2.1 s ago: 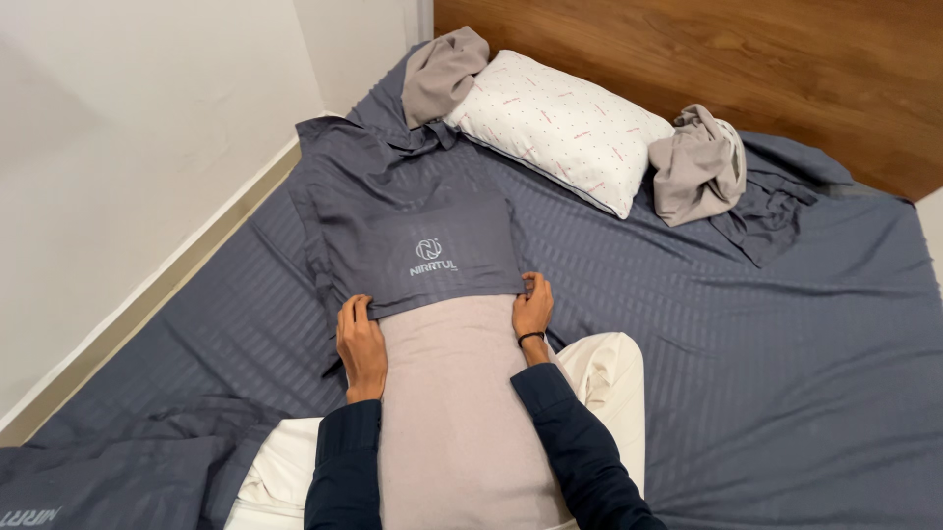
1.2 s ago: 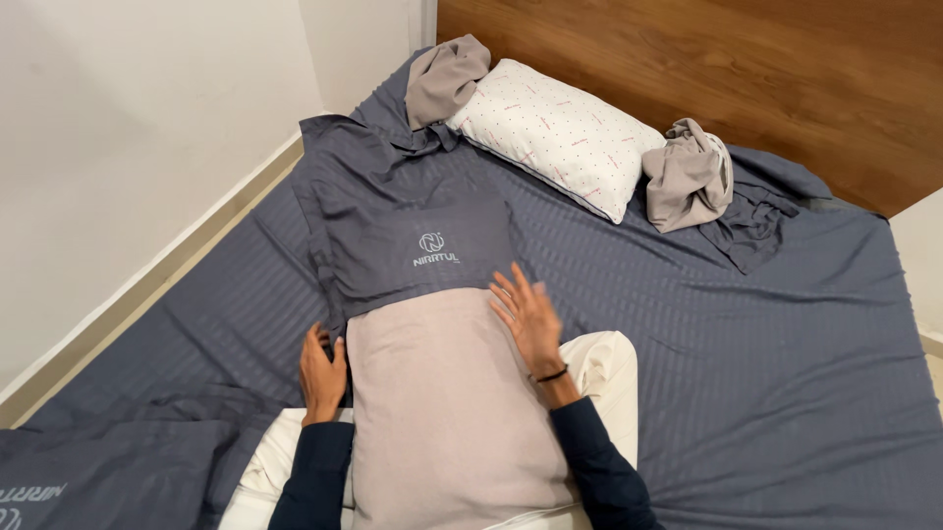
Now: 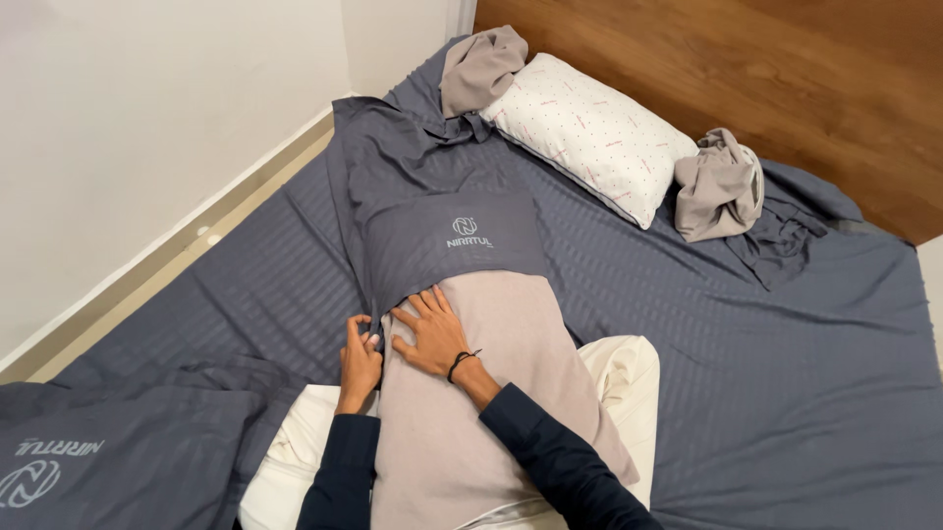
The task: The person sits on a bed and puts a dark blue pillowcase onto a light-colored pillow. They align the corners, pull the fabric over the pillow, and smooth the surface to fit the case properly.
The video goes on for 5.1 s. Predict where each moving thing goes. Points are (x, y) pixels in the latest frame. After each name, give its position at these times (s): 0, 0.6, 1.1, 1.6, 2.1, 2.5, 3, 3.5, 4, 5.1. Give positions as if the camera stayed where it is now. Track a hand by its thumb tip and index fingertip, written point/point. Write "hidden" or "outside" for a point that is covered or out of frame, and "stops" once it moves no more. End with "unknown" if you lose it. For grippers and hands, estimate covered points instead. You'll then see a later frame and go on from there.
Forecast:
dark blue pillowcase with logo: (432, 203) (435, 205) (441, 208) (452, 204) (449, 207) (450, 213) stops
beige pillow: (483, 368) (485, 370) (485, 370) (476, 369) (466, 355) (467, 360) (464, 365) (470, 367) (484, 365) (474, 369)
left hand: (372, 340)/(368, 322) (389, 312)/(391, 292) (391, 318)/(393, 307) (416, 302)/(425, 282) (544, 259)/(552, 250) (552, 304)/(555, 303) (550, 311)/(549, 310) (493, 290)/(505, 271) (447, 290)/(453, 270) (374, 309)/(374, 294)
right hand: (394, 343)/(393, 310) (389, 362)/(397, 312) (419, 360)/(426, 309) (536, 301)/(542, 301) (532, 303)/(525, 308) (529, 314)/(517, 311) (532, 310)/(520, 305) (540, 307)/(533, 309) (530, 316)/(531, 284) (566, 299)/(560, 272)

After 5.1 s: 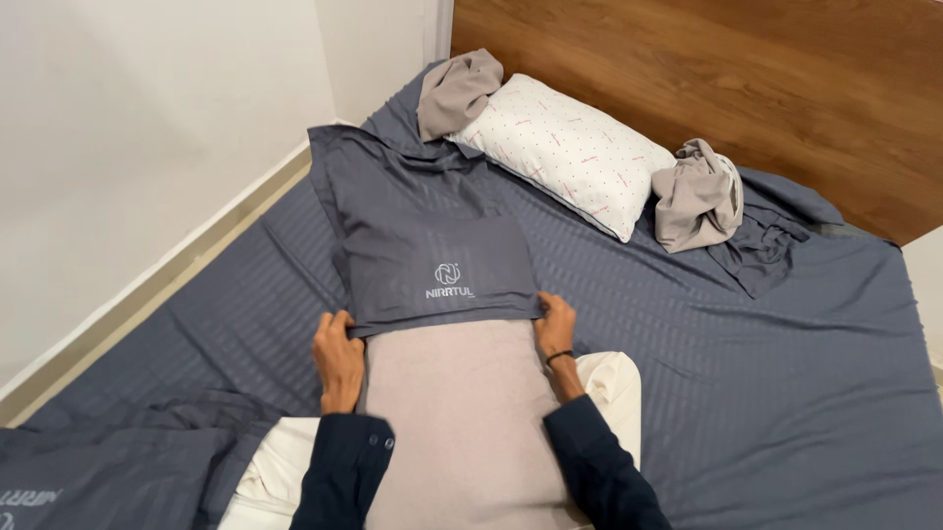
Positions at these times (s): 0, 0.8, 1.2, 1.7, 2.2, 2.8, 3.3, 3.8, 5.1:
dark blue pillowcase with logo: (421, 238) (427, 251) (428, 251) (424, 249) (422, 241) (428, 258) (432, 269) (428, 273) (435, 281)
beige pillow: (454, 392) (465, 407) (470, 400) (467, 399) (459, 387) (459, 398) (464, 405) (478, 395) (474, 404)
left hand: (349, 335)/(349, 321) (355, 380)/(361, 360) (450, 286)/(442, 275) (440, 295)/(430, 294) (388, 305)/(381, 296) (379, 315)/(379, 322) (385, 326)/(378, 336) (526, 256)/(517, 236) (502, 281)/(499, 260)
right hand: (546, 316)/(539, 289) (557, 366)/(537, 322) (473, 287)/(480, 264) (482, 295)/(486, 295) (511, 281)/(514, 280) (523, 291)/(524, 294) (535, 293)/(531, 285) (521, 299)/(506, 298) (529, 306)/(519, 294)

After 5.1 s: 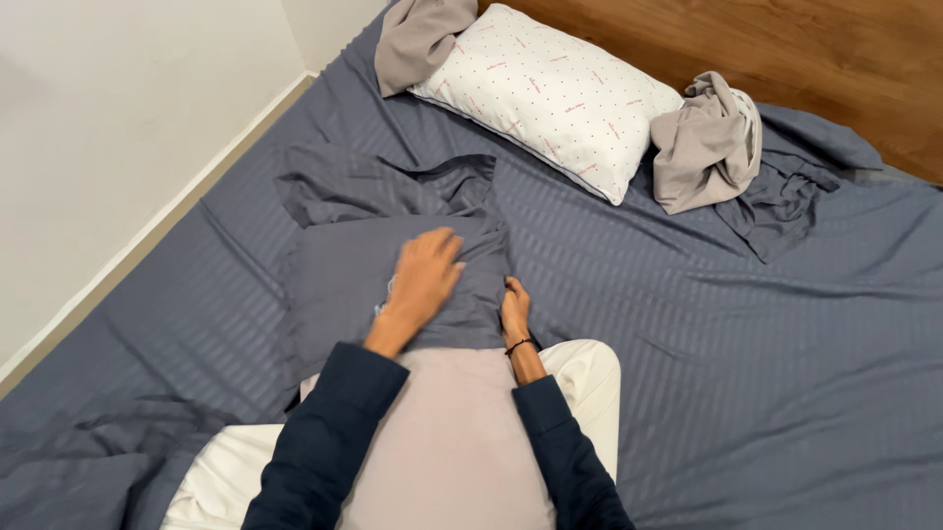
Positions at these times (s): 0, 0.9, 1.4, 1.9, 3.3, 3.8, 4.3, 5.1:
beige pillow: (439, 397) (418, 404) (417, 394) (415, 392) (422, 396) (427, 399) (432, 391) (427, 390)
left hand: (459, 269)/(456, 245) (339, 287)/(339, 269) (313, 296)/(313, 296) (291, 298)/(291, 282) (298, 306)/(299, 295) (298, 314)/(296, 310) (301, 332)/(311, 312) (302, 333)/(311, 325)
right hand: (508, 284)/(497, 270) (456, 294)/(457, 292) (481, 268)/(485, 265) (483, 269)/(485, 268) (503, 271)/(501, 263) (521, 288)/(518, 277) (512, 286)/(501, 275) (500, 298)/(495, 296)

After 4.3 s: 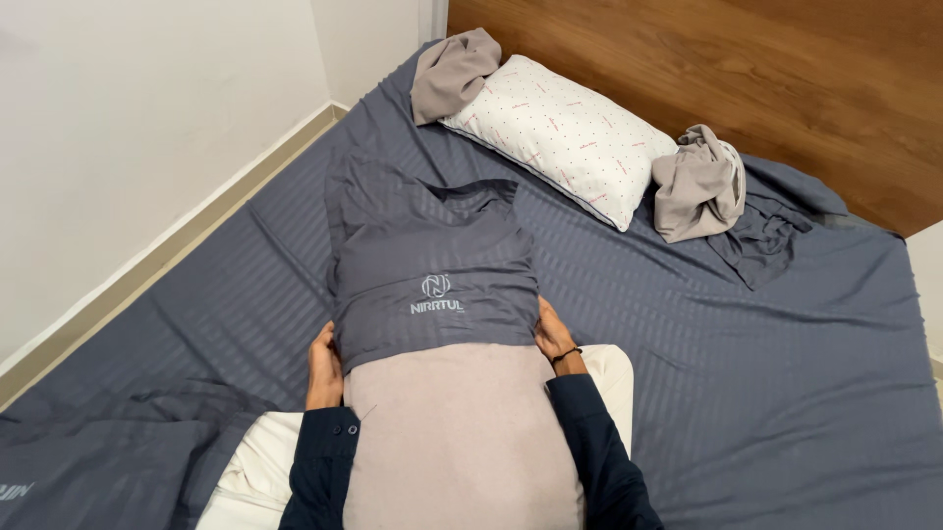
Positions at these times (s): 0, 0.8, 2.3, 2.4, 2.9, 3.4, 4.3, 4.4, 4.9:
dark blue pillowcase with logo: (430, 265) (423, 261) (422, 277) (424, 276) (421, 280) (412, 287) (421, 289) (426, 289) (432, 280)
beige pillow: (451, 392) (446, 390) (449, 412) (450, 410) (443, 405) (442, 408) (444, 406) (445, 407) (447, 397)
left hand: (330, 330)/(338, 313) (331, 331)/(338, 324) (416, 323)/(404, 335) (408, 322)/(398, 333) (343, 326)/(340, 320) (345, 335)/(352, 327) (335, 319)/(337, 315) (328, 320)/(336, 318) (364, 289)/(322, 272)
right hand: (528, 295)/(516, 285) (516, 306)/(511, 304) (459, 316)/(459, 307) (463, 312)/(463, 308) (501, 301)/(503, 302) (520, 300)/(521, 307) (530, 308)/(534, 318) (548, 318)/(545, 325) (534, 296)/(527, 294)

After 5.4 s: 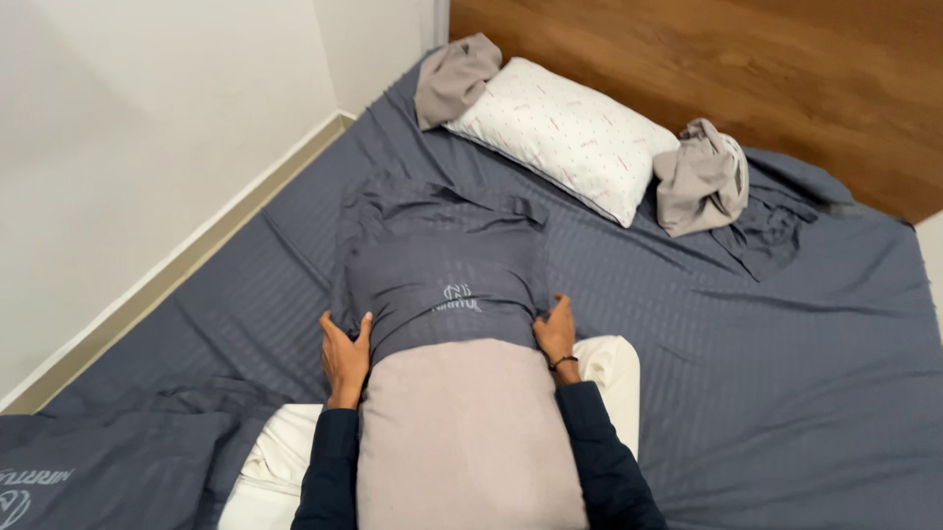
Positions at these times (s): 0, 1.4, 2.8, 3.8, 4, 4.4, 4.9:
left hand: (370, 314)/(325, 309) (380, 296)/(375, 287) (349, 310)/(350, 312) (369, 311)/(362, 316) (367, 303)/(360, 309) (421, 284)/(416, 283) (421, 296)/(417, 297)
right hand: (538, 311)/(553, 292) (481, 284)/(490, 287) (526, 285)/(528, 290) (498, 283)/(502, 282) (509, 277)/(511, 280) (498, 284)/(499, 275) (497, 289)/(499, 275)

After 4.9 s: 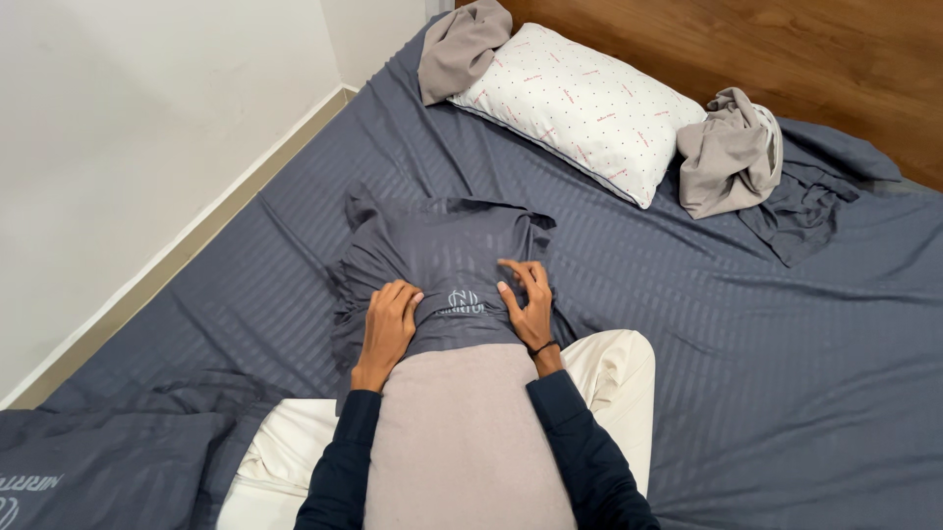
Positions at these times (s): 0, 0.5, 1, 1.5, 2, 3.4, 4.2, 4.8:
dark blue pillowcase with logo: (445, 271) (446, 275) (445, 279) (444, 280) (442, 283) (401, 246) (436, 227) (437, 245)
beige pillow: (457, 389) (456, 388) (454, 389) (455, 391) (456, 391) (450, 377) (468, 363) (462, 364)
left hand: (421, 295)/(418, 295) (391, 297)/(385, 287) (376, 301)/(374, 314) (379, 306)/(380, 293) (373, 309)/(354, 296) (356, 317)/(323, 293) (377, 311)/(348, 299) (385, 314)/(383, 302)
right hand: (503, 287)/(505, 271) (501, 286)/(509, 287) (509, 281)/(514, 286) (523, 277)/(520, 271) (524, 280)/(522, 280) (520, 292)/(535, 280) (516, 301)/(534, 280) (490, 302)/(492, 280)

